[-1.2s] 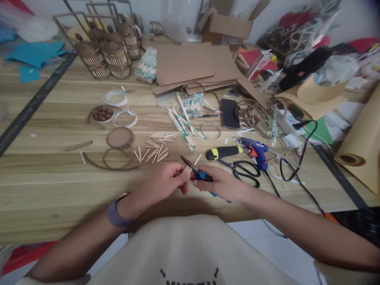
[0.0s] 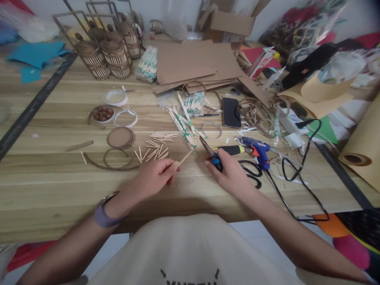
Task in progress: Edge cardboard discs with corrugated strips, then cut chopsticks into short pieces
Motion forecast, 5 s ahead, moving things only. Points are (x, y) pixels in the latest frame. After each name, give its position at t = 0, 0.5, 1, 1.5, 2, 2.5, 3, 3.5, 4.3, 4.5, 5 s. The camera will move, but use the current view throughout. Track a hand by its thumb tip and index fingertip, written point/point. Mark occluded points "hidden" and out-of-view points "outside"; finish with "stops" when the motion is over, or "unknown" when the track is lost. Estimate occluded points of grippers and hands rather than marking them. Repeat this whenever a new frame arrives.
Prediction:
blue-handled pliers: (214, 158) (191, 162) (190, 169) (197, 164) (194, 165) (192, 135) (187, 137) (187, 137) (183, 133) (184, 133) (182, 137)
short wooden chopstick pieces: (182, 161) (183, 165) (182, 173) (181, 165) (175, 163) (156, 151) stops
left hand: (180, 166)/(176, 179) (176, 169)/(175, 175) (186, 166)/(184, 175) (192, 161)/(189, 173) (184, 157)/(183, 168) (153, 148)/(152, 149) (145, 146)/(147, 142) (154, 167)/(159, 165) (186, 178)/(191, 177) (188, 180)/(193, 185) (178, 161)/(183, 167)
right hand: (204, 164)/(204, 163) (190, 165)/(190, 165) (191, 173)/(190, 174) (182, 175)/(186, 160) (181, 172)/(186, 160) (189, 141)/(194, 138) (189, 141)/(192, 140) (189, 142)/(191, 141) (185, 139)/(187, 136) stops

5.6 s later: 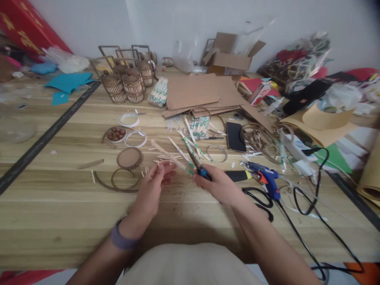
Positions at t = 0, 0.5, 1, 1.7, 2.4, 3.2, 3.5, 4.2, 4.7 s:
blue-handled pliers: (201, 169) (201, 201) (203, 194) (308, 187) (271, 163) (204, 190) (213, 181) (200, 192) (199, 194)
wooden chopstick: (171, 157) (165, 175) (169, 171) (135, 164) (186, 193) (191, 176) (207, 160) (182, 167) (170, 155)
wooden chopstick: (171, 157) (165, 175) (169, 171) (135, 166) (187, 195) (191, 190) (188, 195) stops
clear chopstick wrapper with green print: (177, 161) (171, 181) (185, 189) (250, 147) hidden hidden hidden hidden hidden
left hand: (166, 163)/(170, 164) (159, 160)/(161, 165) (182, 177)/(188, 183) (110, 152)/(114, 154) (171, 163)/(170, 168) (178, 175)/(178, 171) (189, 186)/(189, 188) (190, 183)/(190, 192) (188, 184)/(186, 190)
right hand: (193, 174)/(195, 180) (190, 202)/(195, 208) (192, 196)/(198, 203) (286, 178)/(286, 189) (253, 164)/(257, 165) (197, 193)/(203, 196) (199, 183)/(205, 190) (185, 201)/(189, 184) (186, 203)/(191, 200)

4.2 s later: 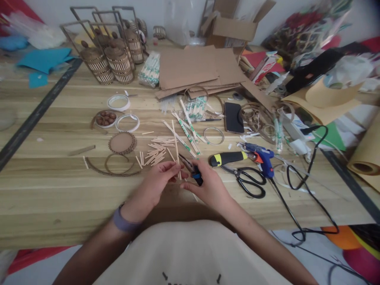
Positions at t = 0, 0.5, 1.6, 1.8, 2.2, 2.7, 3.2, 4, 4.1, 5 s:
blue-handled pliers: (195, 173) (194, 175) (194, 168) (193, 169) (213, 185) (200, 184) stops
wooden chopstick: (176, 149) (163, 136) (185, 148) (188, 147) (186, 151) (196, 162) (196, 162) (197, 162) stops
left hand: (184, 164)/(185, 173) (182, 165)/(181, 171) (191, 171)/(189, 171) (191, 172)/(189, 173) (183, 175)/(183, 180) (192, 183)/(193, 190) (191, 184)/(192, 192) (191, 182)/(189, 196) (192, 180)/(188, 197) (189, 181)/(183, 199)
right hand: (181, 182)/(184, 166) (181, 183)/(186, 181) (184, 182)/(190, 166) (183, 186)/(189, 167) (212, 200)/(207, 195) (202, 200)/(199, 197) (201, 199)/(196, 195) (201, 199)/(195, 195) (202, 200)/(193, 194) (204, 202)/(199, 196)

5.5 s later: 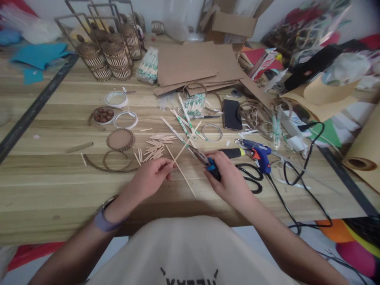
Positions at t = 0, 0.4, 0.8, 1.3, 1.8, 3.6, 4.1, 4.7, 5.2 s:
blue-handled pliers: (210, 164) (190, 158) (191, 159) (200, 163) (191, 164) (201, 182) stops
wooden chopstick: (185, 146) (188, 159) (187, 162) (180, 161) (191, 166) (196, 166) stops
left hand: (173, 165)/(171, 177) (166, 161)/(171, 157) (173, 167)/(173, 172) (177, 163)/(174, 176) (190, 173)/(187, 181) (197, 184)/(196, 190) (197, 183)/(195, 190) (194, 183)/(195, 194) (194, 178)/(190, 192)
right hand: (204, 169)/(201, 165) (188, 161)/(188, 158) (186, 162)/(190, 160) (190, 169)/(196, 171) (187, 171)/(178, 158) (201, 199)/(195, 193) (201, 198)/(195, 192) (200, 196)/(199, 194) (199, 199)/(194, 191)

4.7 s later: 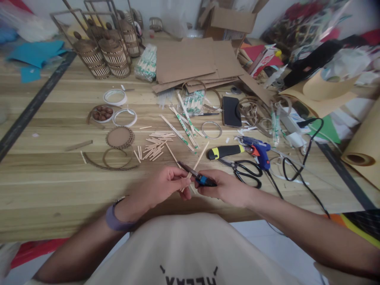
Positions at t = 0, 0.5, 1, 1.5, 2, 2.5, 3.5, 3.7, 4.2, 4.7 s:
blue-handled pliers: (201, 179) (200, 177) (201, 178) (199, 177) (196, 161) (191, 160) (196, 158) (190, 159) (192, 158) (189, 162)
wooden chopstick: (197, 164) (195, 164) (196, 164) (195, 163) (188, 166) (184, 164) (188, 160) (183, 169) (179, 163) (181, 161)
left hand: (194, 178)/(194, 190) (194, 173)/(189, 188) (192, 174)/(185, 192) (188, 172)/(179, 190) (180, 170)/(181, 176) (170, 170)/(175, 174) (176, 159)/(176, 169) (187, 163)/(182, 174) (185, 160)/(183, 168) (186, 160)/(186, 167)
right hand: (199, 191)/(199, 189) (199, 194)/(194, 187) (201, 195)/(195, 188) (193, 190)/(192, 187) (192, 166)/(192, 161) (188, 163)/(192, 162) (189, 164)/(189, 164) (189, 168)/(181, 158) (181, 167)/(179, 145) (178, 174)/(183, 150)

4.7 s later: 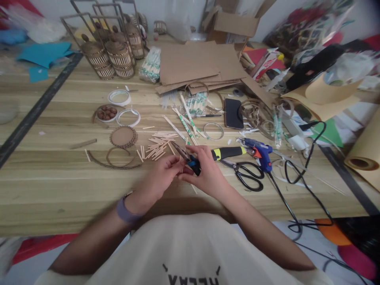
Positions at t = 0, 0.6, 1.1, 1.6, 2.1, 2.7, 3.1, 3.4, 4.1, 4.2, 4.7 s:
blue-handled pliers: (191, 162) (207, 176) (202, 173) (201, 174) (201, 174) (202, 174) (203, 175) (206, 172) (193, 160) (193, 159) (203, 154)
wooden chopstick: (183, 161) (191, 164) (193, 166) (194, 166) (193, 166) (194, 166) (194, 165) (187, 156) (184, 164) (185, 162) (176, 156)
left hand: (188, 160)/(188, 167) (191, 168)/(192, 177) (195, 170)/(195, 182) (196, 172)/(195, 184) (193, 171)/(190, 182) (192, 168)/(184, 184) (193, 167)/(183, 183) (182, 161)/(175, 175) (176, 166)/(176, 171) (174, 166)/(175, 170) (178, 156)/(176, 166)
right hand: (180, 174)/(185, 150) (206, 189)/(200, 186) (201, 187)/(196, 183) (201, 189)/(197, 185) (199, 186)/(196, 183) (200, 189)/(195, 183) (196, 186)/(197, 183) (201, 181)/(199, 180) (192, 164)/(194, 163) (191, 164)/(194, 162) (190, 160)/(197, 161)

